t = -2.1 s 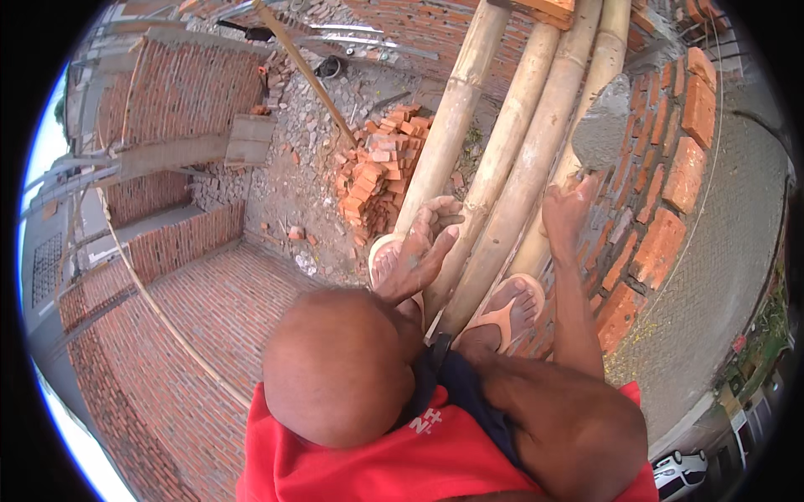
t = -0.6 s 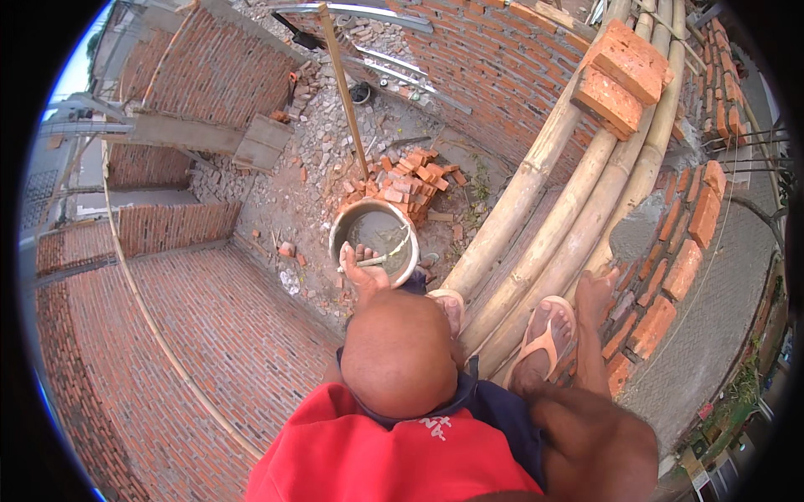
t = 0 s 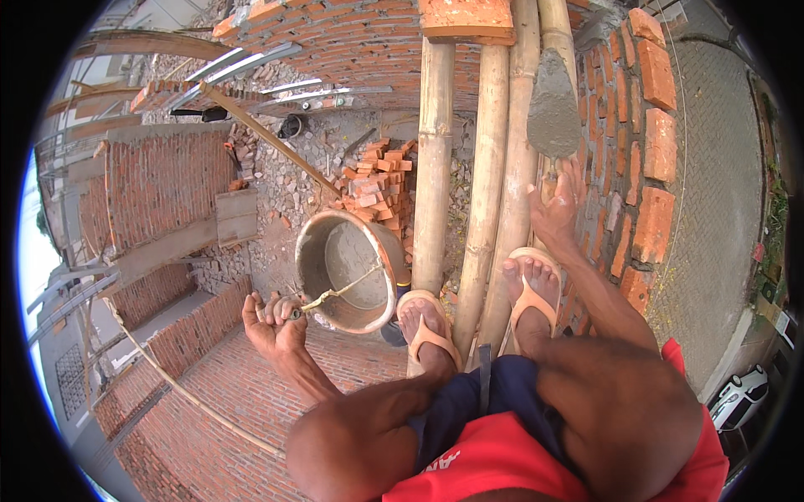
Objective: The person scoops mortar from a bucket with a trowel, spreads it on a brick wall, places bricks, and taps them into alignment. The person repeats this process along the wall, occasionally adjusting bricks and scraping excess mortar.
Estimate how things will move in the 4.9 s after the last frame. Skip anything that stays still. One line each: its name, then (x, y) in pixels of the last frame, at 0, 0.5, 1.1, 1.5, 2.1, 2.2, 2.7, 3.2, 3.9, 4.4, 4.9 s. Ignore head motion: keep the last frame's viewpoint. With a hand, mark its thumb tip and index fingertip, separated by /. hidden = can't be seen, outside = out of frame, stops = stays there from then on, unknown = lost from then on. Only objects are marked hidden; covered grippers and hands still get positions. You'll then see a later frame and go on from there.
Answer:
steel trowel with wooden handle: (551, 123) (561, 111) (605, 98) (596, 107) (615, 79) (605, 68) (489, 75) (479, 65) (536, 176) (524, 166) (504, 116)
mortar bucket with rope handle: (352, 271) (412, 188) (469, 123) (460, 120) (465, 121) (467, 123) hidden hidden (493, 122) (483, 122) (486, 120)
left hand: (246, 299)/(251, 299) (199, 444)/(167, 262) (364, 49)/(352, 3) (446, 162)/(442, 144) (237, 128)/(208, 108) (265, 105)/(261, 97) unknown
right hand: (538, 188)/(562, 160) (503, 188)/(511, 182) (560, 157)/(569, 156) (558, 159)/(566, 155) (587, 145)/(601, 140) (607, 146)/(620, 127) (545, 82)/(533, 60) (527, 76)/(521, 59) (568, 176)/(596, 181) (556, 169)/(575, 203) (555, 153)/(552, 129)

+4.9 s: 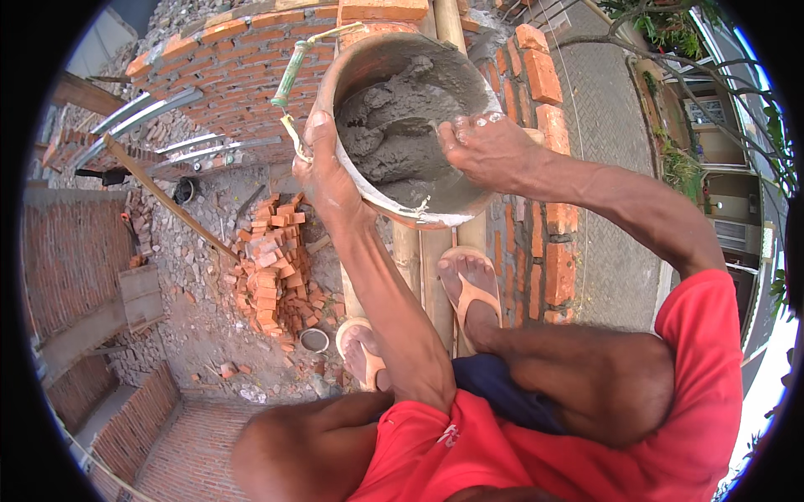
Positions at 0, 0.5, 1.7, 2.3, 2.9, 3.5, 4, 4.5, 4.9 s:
steel trowel with wooden handle: (421, 125) (430, 108) (447, 159) (440, 149) (472, 96) (444, 166) (493, 146) (594, 89) (560, 63)
mortar bucket with rope handle: (408, 128) (409, 129) (407, 128) (411, 128) (409, 133) (415, 129) (400, 141) (365, 151) (346, 167)
left hand: (324, 109)/(334, 96) (318, 117)/(330, 105) (326, 114)/(336, 100) (325, 117)/(333, 102) (324, 121)/(334, 108) (327, 114)/(333, 102) (294, 138)/(308, 120) (254, 168)/(269, 147) (241, 182)/(256, 166)
right hand: (470, 150)/(465, 130) (480, 137)/(475, 123) (471, 158)/(495, 180) (483, 172)/(475, 148) (512, 132)/(520, 122) (486, 176)/(509, 201) (543, 165)/(538, 188) (605, 108)/(604, 123) (562, 84)/(560, 90)

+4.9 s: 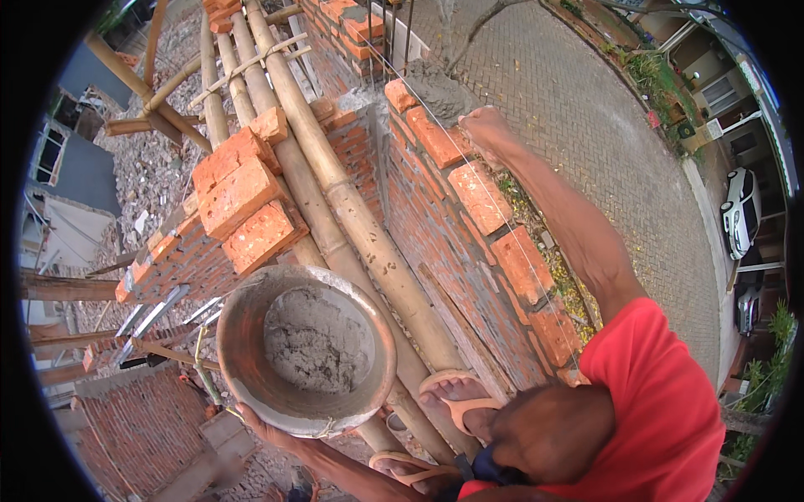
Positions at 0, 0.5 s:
right hand: (462, 125)/(464, 131) (474, 136)/(473, 129)

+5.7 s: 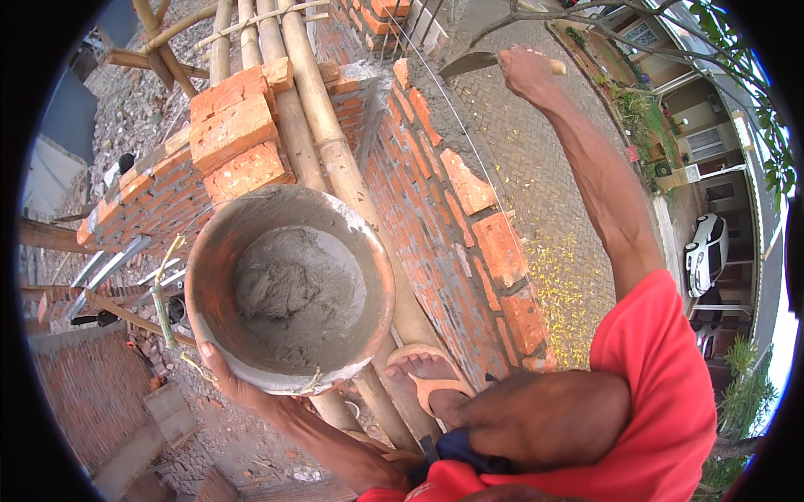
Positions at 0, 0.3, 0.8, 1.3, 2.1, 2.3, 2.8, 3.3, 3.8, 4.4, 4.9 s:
steel trowel with wooden handle: (481, 60) (480, 63) (443, 86) (476, 118) (520, 173) (505, 182) (448, 93) (519, 190) (397, 137) (432, 159) (437, 256)
mortar bucket with rope handle: hidden (290, 291) (290, 291) (290, 291) (289, 290) (289, 289) (289, 294) (286, 290) (278, 296) (261, 315) (288, 287)
right hand: (506, 62)/(509, 66) (510, 70)/(512, 70) (464, 87)/(471, 102) (496, 122)/(518, 136) (550, 176)/(547, 189) (525, 182)/(529, 195) (463, 92)/(476, 102) (540, 205)/(557, 213) (390, 168)/(394, 178) (410, 175)/(402, 195) (447, 292)/(453, 298)

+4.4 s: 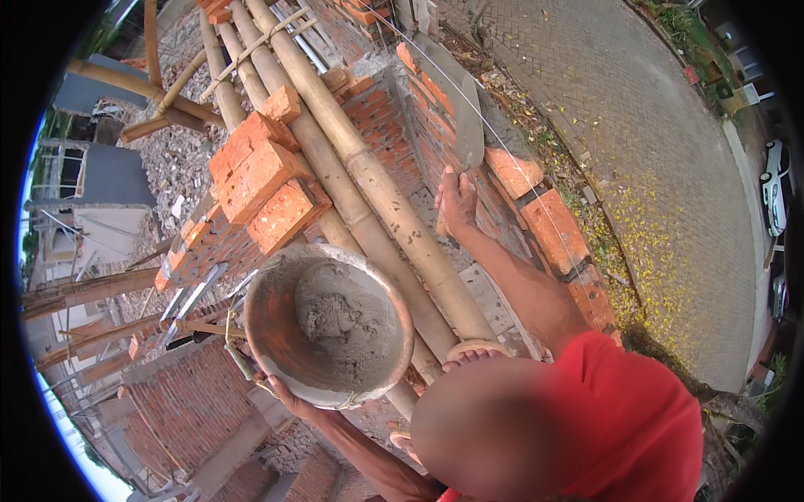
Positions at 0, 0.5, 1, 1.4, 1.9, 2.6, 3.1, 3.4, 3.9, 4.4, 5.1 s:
steel trowel with wooden handle: (466, 141) (482, 253) (420, 296) (447, 294) (399, 326) (512, 276) (579, 193) (567, 205) (590, 225) (437, 249) (412, 333)
mortar bucket with rope handle: (329, 326) (342, 310) (364, 316) (366, 316) (344, 327) (335, 311) (327, 316) (323, 317) (327, 316) (358, 325) (365, 331)
left hand: (270, 382)/(272, 362) (296, 369)/(277, 346) (364, 362)/(322, 338) (390, 366)/(347, 336) (308, 373)/(299, 341) (272, 374)/(282, 347) (272, 377)/(276, 351) (272, 379)/(275, 352) (274, 378)/(274, 352) (333, 369)/(297, 340) (322, 386)/(305, 339)
right hand: (447, 165)/(445, 184) (495, 291)/(506, 292) (458, 305)/(471, 280) (456, 299)/(491, 294) (418, 335)/(460, 343) (543, 305)/(550, 331) (592, 210)/(595, 236) (567, 233)/(583, 248) (592, 255)/(595, 273) (499, 275)/(504, 256) (436, 335)/(467, 333)

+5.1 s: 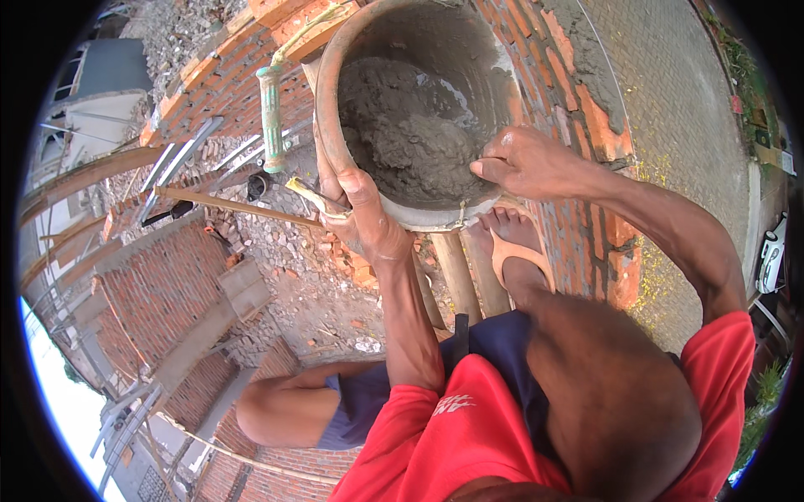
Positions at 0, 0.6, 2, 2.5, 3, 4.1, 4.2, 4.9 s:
steel trowel with wooden handle: (450, 161) (441, 121) (635, 172) (654, 198) (637, 147) (672, 201) (675, 175) (412, 103)
mortar bucket with rope handle: (417, 110) (386, 108) (372, 117) (372, 117) (372, 117) (372, 117) (372, 117) (396, 114)
left hand: (344, 161)/(324, 122) (288, 173)/(296, 146) (596, 123)/(583, 115) (588, 141)/(577, 132) (596, 122)/(587, 113) (409, 108)/(317, 87) (270, 114)/(198, 146) (248, 125)/(265, 117)
right hand: (481, 165)/(513, 177) (488, 137)/(513, 162) (639, 208)/(637, 220) (654, 238)/(653, 243) (655, 177)/(655, 203) (667, 257)/(666, 257) (672, 239)/(676, 232) (477, 116)/(473, 105)

